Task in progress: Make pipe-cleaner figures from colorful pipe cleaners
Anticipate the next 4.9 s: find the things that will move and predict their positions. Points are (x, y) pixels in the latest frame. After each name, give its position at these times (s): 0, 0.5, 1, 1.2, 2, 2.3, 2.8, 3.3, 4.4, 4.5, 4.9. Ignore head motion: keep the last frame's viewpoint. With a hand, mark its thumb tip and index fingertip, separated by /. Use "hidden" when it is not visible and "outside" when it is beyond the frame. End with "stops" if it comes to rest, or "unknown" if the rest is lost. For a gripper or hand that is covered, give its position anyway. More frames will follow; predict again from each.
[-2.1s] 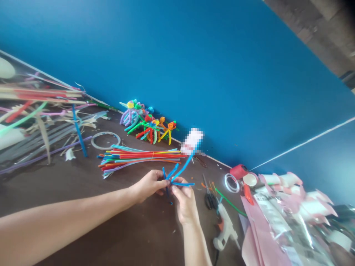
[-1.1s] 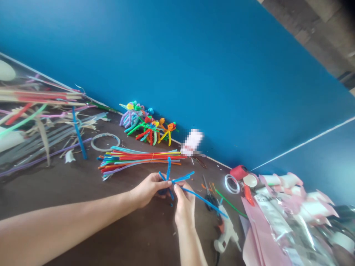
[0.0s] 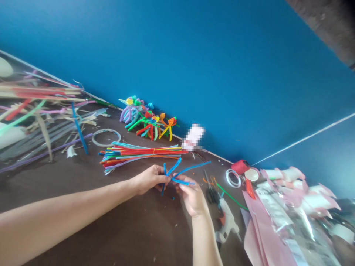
blue pipe-cleaner figure: (170, 178) (170, 179) (172, 180) (171, 177) (168, 168) (171, 177) (170, 181) (171, 180) stops
left hand: (173, 179)/(170, 181) (172, 180)/(168, 182) (167, 179)/(172, 180) (172, 179)/(169, 181) (171, 169)/(168, 172) (172, 179)/(172, 179) (169, 182)/(174, 181) (174, 179)/(171, 184) (172, 179)/(169, 181) (171, 179)/(169, 181) (174, 180)/(172, 179)
right hand: (179, 183)/(175, 177) (174, 182)/(171, 178) (177, 179)/(175, 182) (174, 181)/(173, 180) (184, 179)/(185, 179) (176, 181)/(175, 180) (177, 180)/(175, 182) (177, 181)/(176, 181) (177, 183)/(173, 182) (180, 181)/(179, 179) (178, 180)/(174, 183)

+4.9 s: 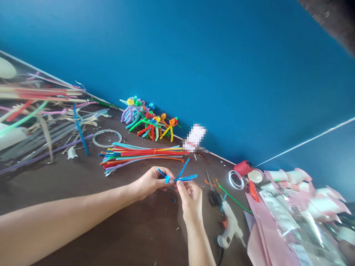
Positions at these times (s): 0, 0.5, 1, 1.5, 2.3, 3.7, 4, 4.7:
blue pipe-cleaner figure: (172, 180) (173, 182) (173, 183) (174, 179) (170, 174) (169, 174) (170, 175) (171, 190)
left hand: (175, 181)/(173, 181) (174, 184)/(172, 185) (175, 184)/(172, 186) (170, 182)/(171, 183) (170, 174)/(169, 176) (172, 173)/(169, 178) (170, 175)/(169, 178) (170, 200)/(168, 204)
right hand: (179, 181)/(175, 185) (177, 181)/(174, 182) (178, 183)/(176, 181) (183, 180)/(183, 174) (178, 180)/(176, 178) (178, 185)/(173, 181) (184, 178)/(182, 177) (179, 186)/(178, 184)

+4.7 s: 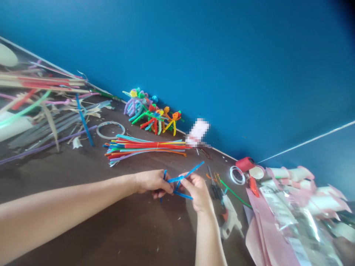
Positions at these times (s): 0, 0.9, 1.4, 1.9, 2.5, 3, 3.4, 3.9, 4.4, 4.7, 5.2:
blue pipe-cleaner figure: (174, 183) (174, 182) (173, 180) (172, 167) (172, 176) (175, 174) (181, 174) (175, 179) (174, 183) (171, 187) (170, 176)
left hand: (173, 192)/(171, 195) (170, 185)/(175, 183) (169, 179)/(174, 180) (174, 166)/(173, 170) (174, 169)/(178, 176) (177, 168)/(176, 177) (175, 177)/(176, 165) (182, 176)/(181, 176) (177, 182)/(175, 185) (167, 192)/(165, 196) (178, 172)/(176, 176)
right hand: (182, 179)/(181, 177) (185, 177)/(185, 177) (180, 178)/(179, 179) (183, 175)/(182, 173) (184, 173)/(183, 179) (185, 173)/(185, 178) (192, 172)/(193, 181) (181, 175)/(179, 177) (183, 180)/(183, 183) (174, 185)/(174, 189) (182, 180)/(178, 174)

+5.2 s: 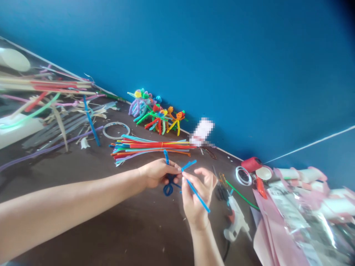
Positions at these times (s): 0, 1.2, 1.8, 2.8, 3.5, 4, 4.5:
blue pipe-cleaner figure: (175, 176) (174, 177) (175, 175) (173, 190) (174, 193) (176, 185) (176, 187)
left hand: (183, 172)/(181, 176) (179, 175)/(179, 178) (181, 168)/(180, 172) (181, 191)/(181, 194) (185, 197)/(182, 196) (186, 180)/(182, 183) (187, 181)/(183, 185)
right hand: (187, 180)/(183, 174) (183, 184)/(178, 178) (189, 173)/(188, 174) (183, 177)/(181, 172) (182, 178)/(180, 176) (197, 175)/(194, 168) (197, 176)/(192, 169)

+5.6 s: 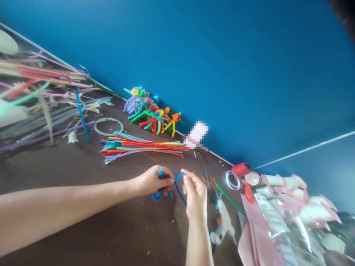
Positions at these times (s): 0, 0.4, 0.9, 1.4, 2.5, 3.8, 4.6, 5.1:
blue pipe-cleaner figure: (169, 183) (169, 183) (169, 182) (167, 179) (169, 184) (164, 173) (169, 177) (164, 176)
left hand: (177, 181)/(174, 186) (176, 182)/(174, 187) (175, 180)/(174, 185) (175, 178)/(173, 179) (166, 186)/(166, 188) (171, 170)/(170, 172) (166, 177)/(168, 179) (172, 176)/(169, 179)
right hand: (185, 175)/(182, 170) (183, 176)/(181, 174) (182, 177)/(181, 172) (180, 177)/(180, 176) (177, 188)/(175, 188) (177, 181)/(172, 180) stops

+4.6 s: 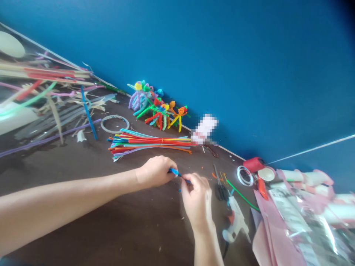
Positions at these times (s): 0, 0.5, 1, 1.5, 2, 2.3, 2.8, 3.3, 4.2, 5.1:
left hand: (174, 174)/(176, 176) (180, 173)/(177, 177) (172, 177)/(172, 178) (181, 170)/(179, 175) (175, 173)/(176, 174) (183, 165)/(179, 169) (180, 182)/(177, 185) (182, 168)/(180, 171) (186, 174)/(181, 174) (180, 172)/(179, 156)
right hand: (184, 179)/(181, 179) (185, 177)/(181, 178) (182, 180)/(179, 184) (186, 177)/(182, 176) (184, 178)/(181, 178) (185, 178)/(181, 174) (187, 177)/(185, 178) (184, 180)/(179, 177) (187, 173)/(186, 172) (195, 170)/(195, 173)

